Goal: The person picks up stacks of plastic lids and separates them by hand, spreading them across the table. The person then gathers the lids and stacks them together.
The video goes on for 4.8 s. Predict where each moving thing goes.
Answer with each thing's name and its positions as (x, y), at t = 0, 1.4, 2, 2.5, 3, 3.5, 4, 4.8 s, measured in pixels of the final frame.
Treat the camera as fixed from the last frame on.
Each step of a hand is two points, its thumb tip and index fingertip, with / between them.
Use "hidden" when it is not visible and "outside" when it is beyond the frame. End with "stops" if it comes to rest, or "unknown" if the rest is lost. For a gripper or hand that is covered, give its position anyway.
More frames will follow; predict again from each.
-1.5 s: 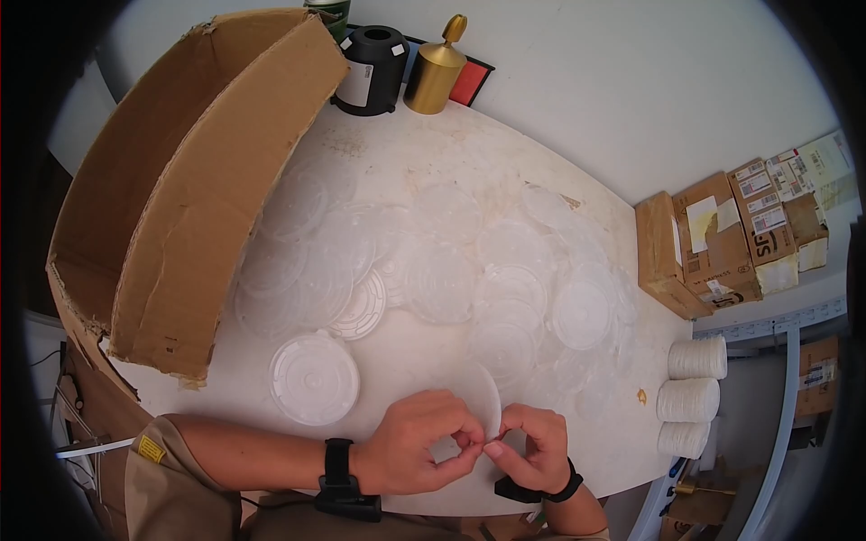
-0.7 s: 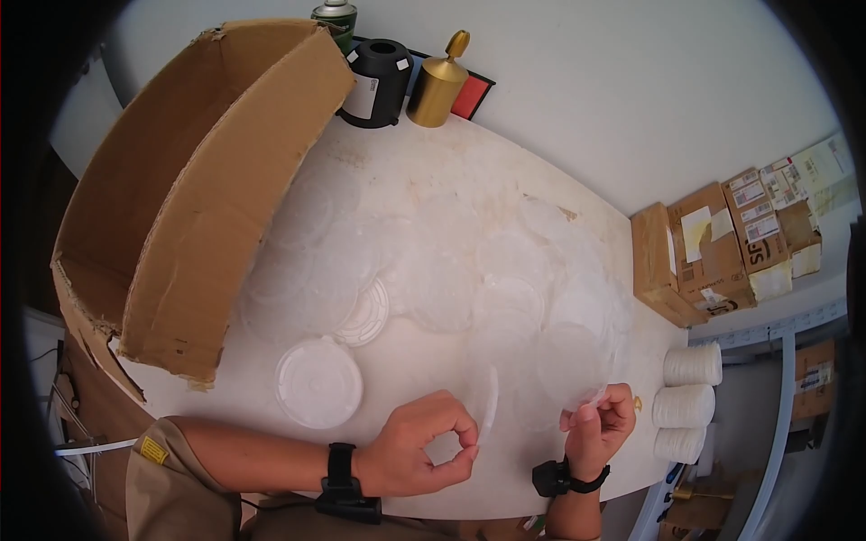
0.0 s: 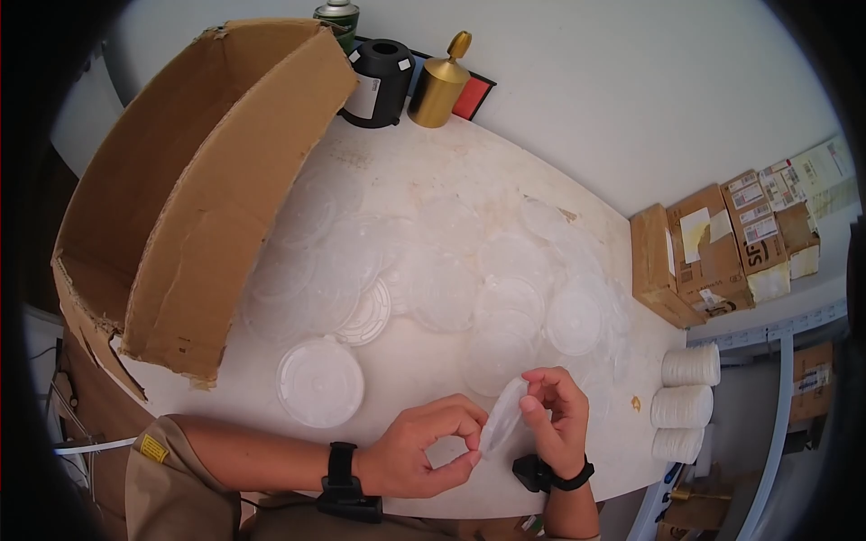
translucent plastic lid: (502, 418) (495, 432) (493, 423) (486, 398) (501, 408) (516, 411) hidden hidden
left hand: (474, 456)/(473, 446) (473, 447)/(475, 447) (478, 452)/(477, 447) (468, 445)/(470, 438) (470, 439)/(473, 432) (469, 435)/(468, 426) (449, 445)/(471, 437) (462, 437)/(480, 432)
right hand: (525, 399)/(531, 379) (516, 402)/(518, 398) (494, 443)/(507, 432) (570, 409)/(584, 399) (533, 411)/(541, 369) (553, 410)/(558, 397) (534, 420)/(529, 365) (494, 420)/(483, 397)

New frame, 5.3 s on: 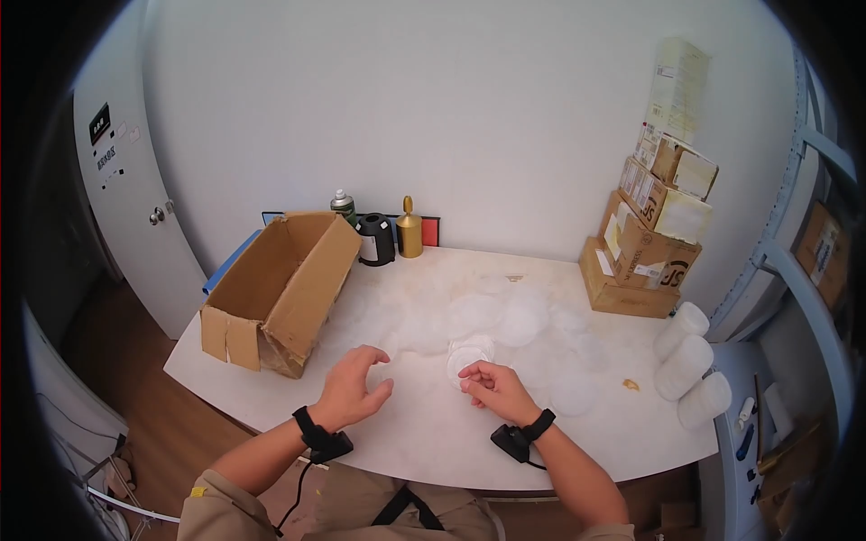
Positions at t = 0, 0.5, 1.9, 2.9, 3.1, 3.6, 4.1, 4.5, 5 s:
thick stack of translucent plastic lids: (361, 381) (364, 380) (420, 368) (428, 386) (426, 386) (425, 389) (435, 388) (442, 386) (429, 386)
left hand: (390, 386)/(387, 367) (378, 405)/(353, 355) (410, 370)/(405, 354) (409, 368)/(411, 376) (408, 368)/(409, 376) (408, 374)/(407, 377) (401, 369)/(400, 372) (389, 344)/(385, 340) (411, 374)/(412, 378)
right hand: (463, 384)/(460, 379) (460, 387)/(456, 385) (427, 372)/(437, 345) (413, 421)/(423, 351) (411, 423)/(423, 352) (411, 422)/(419, 360) (413, 417)/(428, 357) (418, 413)/(438, 355) (412, 419)/(426, 358)

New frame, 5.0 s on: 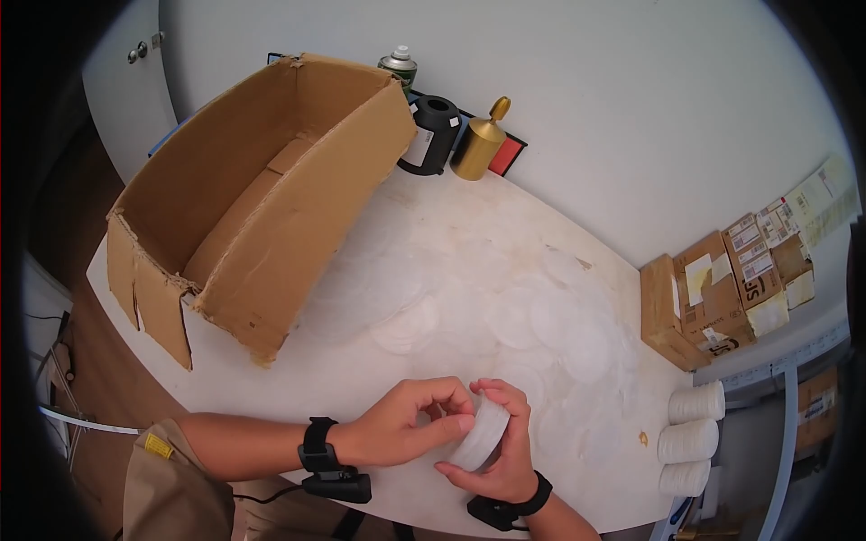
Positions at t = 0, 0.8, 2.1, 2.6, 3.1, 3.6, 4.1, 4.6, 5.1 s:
translucent plastic lid: hidden hidden hidden (459, 427) (458, 402) (459, 380) hidden hidden hidden
left hand: (468, 424)/(464, 423) (464, 419)/(462, 423) (463, 416)/(465, 420) (448, 408)/(451, 413) (446, 384)/(446, 388) (445, 372)/(442, 375) (465, 409)/(459, 414) (466, 413)/(463, 420) (448, 398)/(450, 407)

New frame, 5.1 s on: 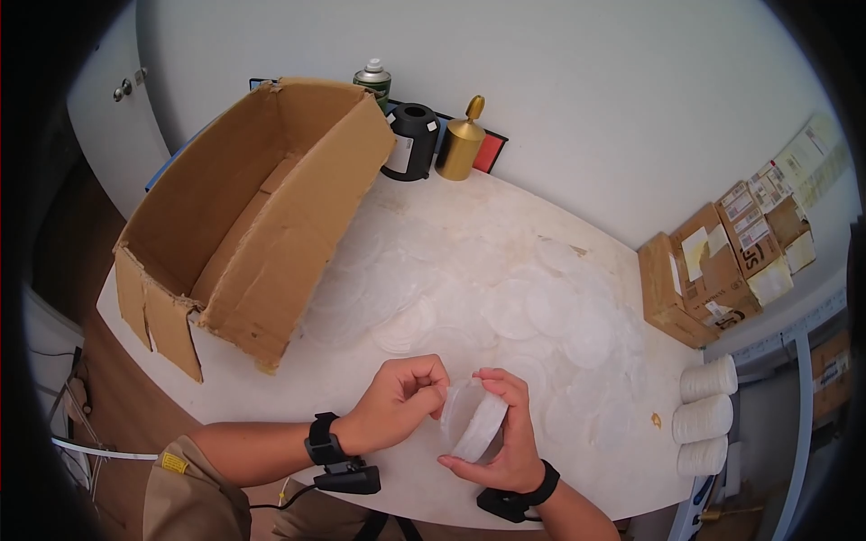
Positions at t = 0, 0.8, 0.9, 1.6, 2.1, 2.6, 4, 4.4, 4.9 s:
thick stack of translucent plastic lids: (480, 427) (482, 422) (479, 426) (473, 429) (471, 431) (473, 432) (492, 428) (514, 422) (504, 421)
translucent plastic lid: hidden hidden hidden hidden hidden hidden (473, 429) (476, 418) (459, 391)
left hand: (444, 392)/(447, 401) (439, 370)/(432, 380) (455, 397)/(449, 403) (460, 418)/(465, 418) (453, 416)/(453, 416) (454, 418)/(453, 421) (455, 427)/(456, 426) (442, 403)/(445, 404) (439, 389)/(428, 390)
right hand: (443, 457)/(485, 382) (445, 452)/(489, 375) (442, 456)/(483, 377) (438, 468)/(473, 379) (434, 464)/(470, 385) (437, 469)/(469, 384) (466, 460)/(481, 389) (483, 447)/(510, 380) (468, 446)/(502, 377)

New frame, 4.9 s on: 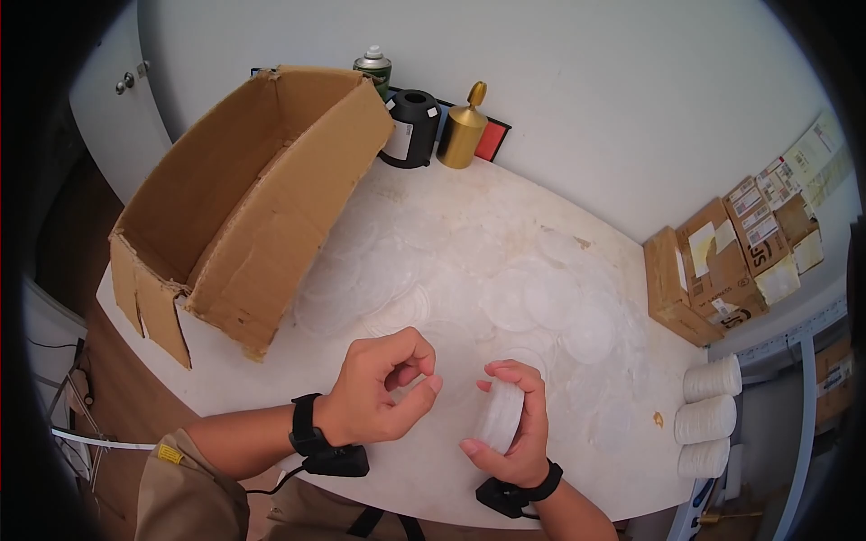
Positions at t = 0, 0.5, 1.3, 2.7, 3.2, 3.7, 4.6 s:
thick stack of translucent plastic lids: (499, 417) (482, 425) (477, 433) (487, 427) (499, 420) (480, 429) (495, 426)
translucent plastic lid: hidden hidden hidden (466, 420) (457, 400) hidden hidden
left hand: (431, 381)/(420, 382) (461, 418)/(461, 428) (452, 421)/(452, 423) (451, 415)/(446, 415) (437, 390)/(430, 387) (464, 427)/(455, 428) (442, 385)/(436, 378)
right hand: (462, 441)/(498, 370) (445, 455)/(477, 380) (441, 456)/(467, 400) (444, 446)/(478, 386) (454, 433)/(501, 373) (438, 453)/(475, 381) (447, 444)/(496, 384)

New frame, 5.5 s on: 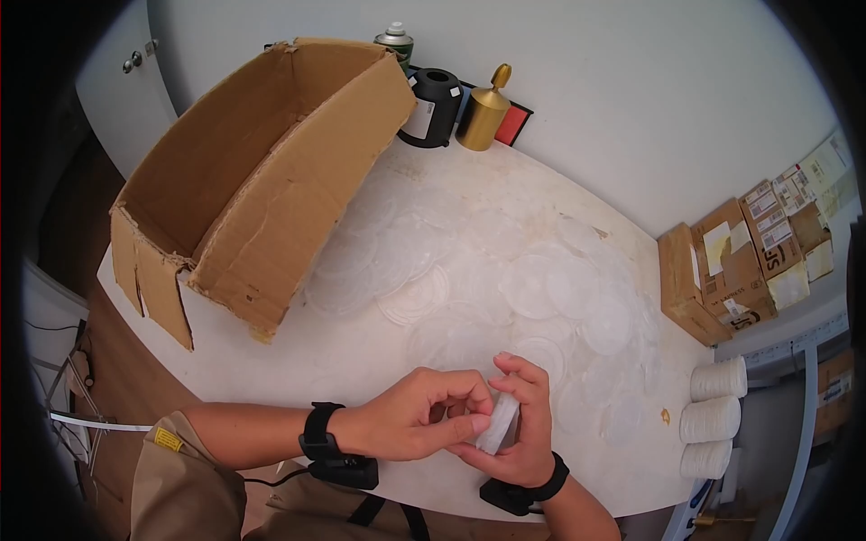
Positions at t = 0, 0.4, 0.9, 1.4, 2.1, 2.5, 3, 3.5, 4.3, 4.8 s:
thick stack of translucent plastic lids: (498, 422) (497, 423) (498, 424) (498, 425) (500, 424) (502, 423) (503, 425) (528, 433) (508, 422) (515, 422)
left hand: (484, 425)/(481, 423) (483, 430)/(479, 424) (481, 430)/(479, 425) (478, 437)/(480, 428) (478, 432)/(483, 426) (480, 429)/(484, 424) (469, 414)/(468, 413) (466, 400)/(464, 399) (482, 425)/(473, 419) (463, 366)/(452, 365)
right hand: (449, 442)/(492, 378) (450, 442)/(491, 379) (450, 442)/(491, 380) (451, 442)/(490, 381) (451, 443)/(493, 379) (452, 442)/(495, 378) (450, 446)/(486, 398) (479, 434)/(529, 404) (459, 434)/(509, 371) (459, 437)/(520, 368)

